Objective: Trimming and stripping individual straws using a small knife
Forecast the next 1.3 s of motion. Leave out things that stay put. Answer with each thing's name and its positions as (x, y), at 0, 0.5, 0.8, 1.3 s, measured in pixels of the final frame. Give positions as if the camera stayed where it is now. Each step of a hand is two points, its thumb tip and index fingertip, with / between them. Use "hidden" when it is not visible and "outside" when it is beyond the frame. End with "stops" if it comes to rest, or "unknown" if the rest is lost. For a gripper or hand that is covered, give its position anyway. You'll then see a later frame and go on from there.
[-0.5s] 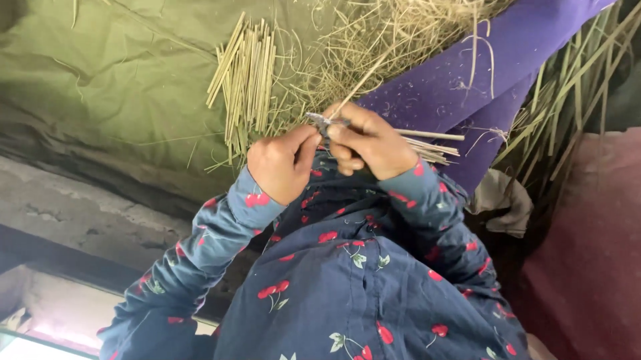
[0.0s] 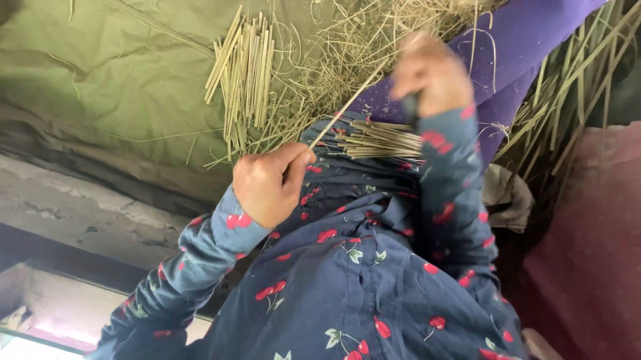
small knife: (410, 98) (353, 106) (436, 115) (407, 127)
single straw: (347, 107) (357, 97) (350, 90) (358, 106)
left hand: (300, 154)/(307, 152) (312, 144)/(317, 138) (295, 148)/(305, 139) (302, 150)/(319, 120)
right hand: (404, 71)/(404, 83) (356, 106)/(346, 102) (433, 67)/(421, 51) (393, 95)/(381, 82)

